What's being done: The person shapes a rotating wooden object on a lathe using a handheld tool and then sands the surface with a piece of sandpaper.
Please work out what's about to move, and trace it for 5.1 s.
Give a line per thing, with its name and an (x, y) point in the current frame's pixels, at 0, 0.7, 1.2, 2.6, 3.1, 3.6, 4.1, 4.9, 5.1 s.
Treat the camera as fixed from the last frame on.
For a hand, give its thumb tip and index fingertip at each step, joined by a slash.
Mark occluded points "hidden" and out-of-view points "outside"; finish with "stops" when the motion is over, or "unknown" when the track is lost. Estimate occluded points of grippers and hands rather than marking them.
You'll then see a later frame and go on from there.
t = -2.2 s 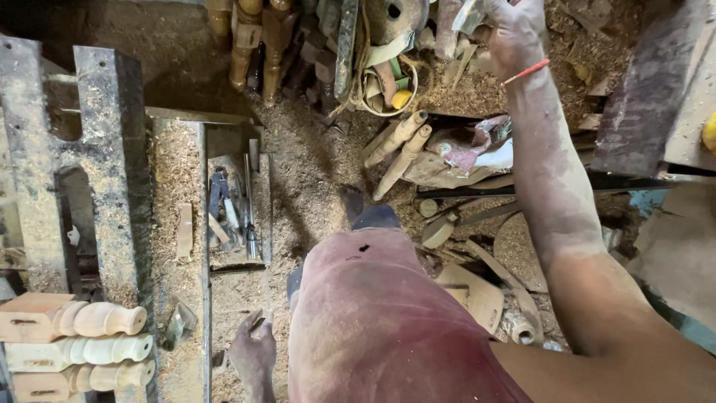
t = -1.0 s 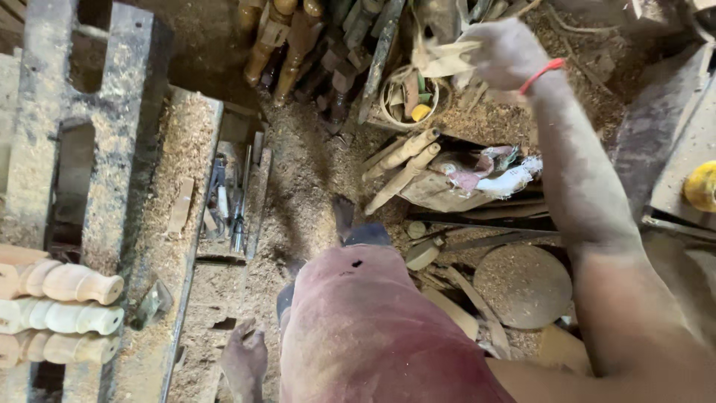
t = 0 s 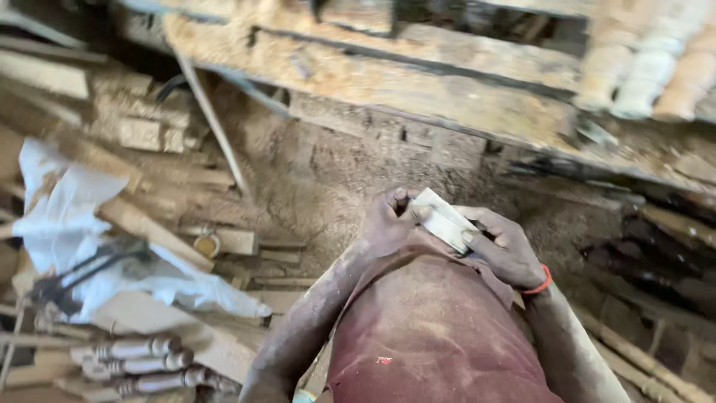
folded sheet of sandpaper: (444, 221) (431, 130) (414, 89) (420, 77) (434, 76) (428, 72) (439, 79) (431, 76) (433, 74)
left hand: (430, 211)/(430, 199) (416, 141)/(394, 128) (412, 103)/(401, 92) (388, 80)/(380, 42) (394, 80)/(404, 38) (377, 76)/(378, 45) (412, 57)/(412, 47) (404, 58)/(405, 43) (403, 52)/(408, 38)
right hand: (468, 234)/(454, 216) (460, 110)/(432, 107) (442, 80)/(429, 73) (452, 70)/(432, 62) (443, 59)/(445, 46) (446, 48)/(446, 36) (455, 46)/(442, 35) (456, 39)/(444, 22) (457, 37)/(446, 21)

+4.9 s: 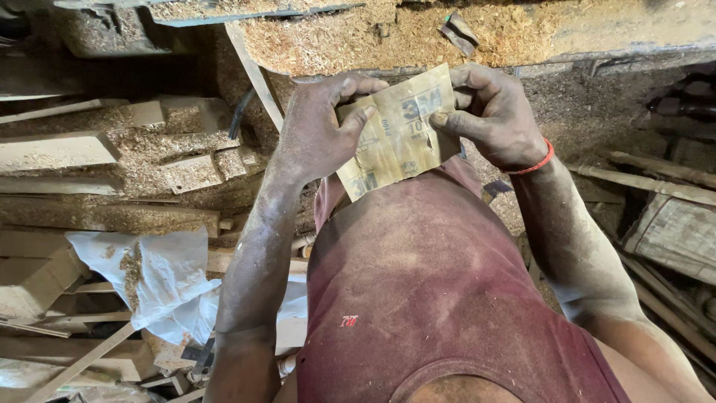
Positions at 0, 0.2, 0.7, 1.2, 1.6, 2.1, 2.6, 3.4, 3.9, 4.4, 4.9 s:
folded sheet of sandpaper: (397, 132) (400, 131) (409, 116) (408, 118) (411, 115) (397, 129) (384, 120) (397, 135) (413, 68) outside outside
left hand: (371, 114)/(379, 93) (372, 107)/(383, 89) (363, 113)/(366, 84) (361, 131)/(370, 75) (369, 134)/(378, 74) (367, 134)/(376, 82) (378, 129)/(373, 82) (372, 120)/(366, 72) (423, 103)/(420, 47) outside outside
right hand: (435, 118)/(431, 89) (438, 117)/(433, 90) (455, 99)/(460, 79) (437, 113)/(441, 92) (441, 104)/(442, 74) (440, 102)/(438, 94) (402, 173)/(383, 133) (419, 158)/(417, 117) (430, 114)/(434, 78) (478, 18)/outside (474, 5)/outside

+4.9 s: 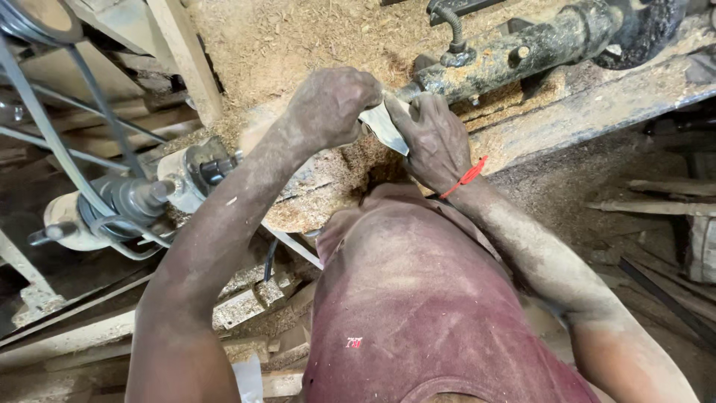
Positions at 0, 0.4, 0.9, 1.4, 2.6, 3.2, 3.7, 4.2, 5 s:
folded sheet of sandpaper: (384, 123) (379, 127) (381, 130) (380, 134) (408, 107) (387, 112) (387, 88) (380, 80) (376, 106)
left hand: (351, 104)/(365, 104) (348, 120)/(362, 109) (345, 121)/(354, 114) (347, 130)/(357, 114) (381, 108)/(364, 63) (391, 119)/(381, 91) (382, 81)/(371, 72) (356, 89)/(369, 79) (364, 101)/(370, 93)
right hand: (409, 131)/(390, 95) (409, 132)/(379, 100) (410, 136)/(385, 98) (407, 137)/(379, 103) (439, 107)/(417, 100) (397, 118)/(413, 93) (401, 104)/(398, 90) (409, 98)/(400, 83) (403, 112)/(392, 97)

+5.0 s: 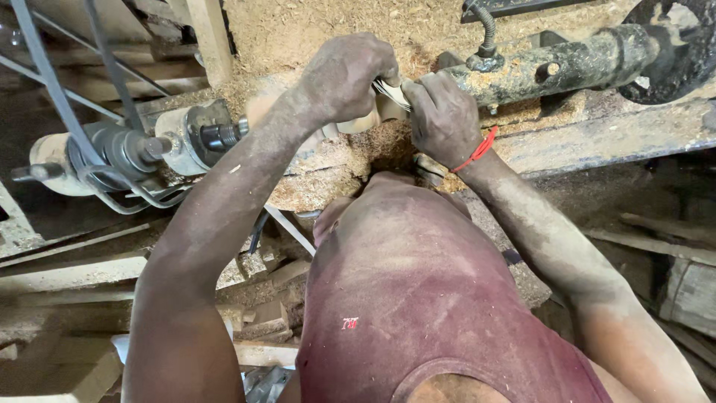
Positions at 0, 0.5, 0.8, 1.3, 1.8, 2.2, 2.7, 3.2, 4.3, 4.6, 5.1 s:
folded sheet of sandpaper: (392, 93) (386, 106) (391, 112) (391, 113) (390, 115) (393, 117) (396, 111) (396, 104) (401, 95) (395, 110) (396, 119)
left hand: (379, 87)/(387, 79) (370, 94)/(371, 93) (368, 100)/(378, 96) (365, 110)/(369, 102) (367, 110)/(368, 111) (368, 113)/(364, 117) (373, 109)/(370, 102) (394, 119)/(369, 96) (384, 84)/(386, 75) (383, 98)/(393, 96) (385, 113)/(386, 104)
right hand: (417, 103)/(409, 85) (410, 107)/(397, 95) (413, 107)/(395, 92) (409, 109)/(399, 98) (411, 114)/(397, 101) (411, 112)/(395, 102) (416, 107)/(401, 100) (418, 100)/(404, 96) (409, 114)/(407, 113) (401, 136)/(402, 118) (410, 137)/(399, 114)

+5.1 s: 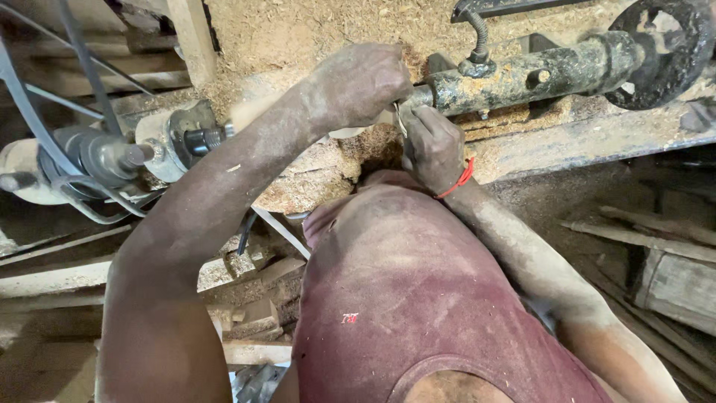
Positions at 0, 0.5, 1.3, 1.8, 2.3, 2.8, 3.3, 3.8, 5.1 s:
folded sheet of sandpaper: (399, 114) (399, 116) (398, 111) (408, 82) (395, 98) (392, 97) (389, 94) (379, 86) (374, 104)
left hand: (388, 109)/(389, 99) (398, 95)/(396, 97) (384, 95)/(383, 96) (387, 68)/(391, 64) (371, 86)/(381, 80) (369, 82)/(375, 81) (366, 87)/(376, 85) (369, 76)/(367, 82) (362, 92)/(365, 91)
right hand: (413, 133)/(402, 110) (412, 131)/(399, 107) (414, 120)/(397, 100) (410, 94)/(405, 102) (396, 111)/(394, 95) (402, 106)/(393, 100) (393, 106)/(391, 103) (399, 89)/(403, 104) (395, 109)/(387, 102)

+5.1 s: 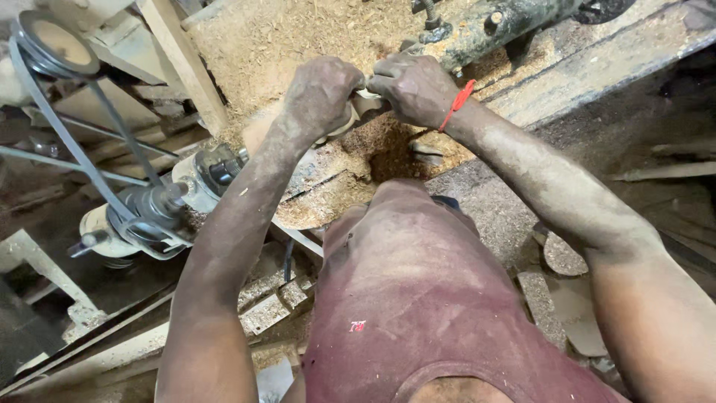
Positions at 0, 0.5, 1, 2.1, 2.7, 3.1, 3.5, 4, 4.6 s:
folded sheet of sandpaper: (367, 92) (366, 98) (370, 99) (360, 114) (365, 116) stops
left hand: (353, 85)/(355, 84) (372, 105)/(356, 92) (376, 108)/(354, 95) (347, 104)/(350, 95) (355, 92)/(358, 92) (346, 100)/(352, 95) (350, 97)/(357, 94) (358, 91)/(361, 92) (359, 95)/(358, 91)
right hand: (388, 90)/(378, 86) (393, 93)/(386, 94) (390, 96)/(380, 88) (369, 132)/(363, 100) (364, 130)/(359, 117) (369, 139)/(361, 108) (372, 145)/(368, 112) (381, 138)/(372, 103) (381, 136)/(373, 101)

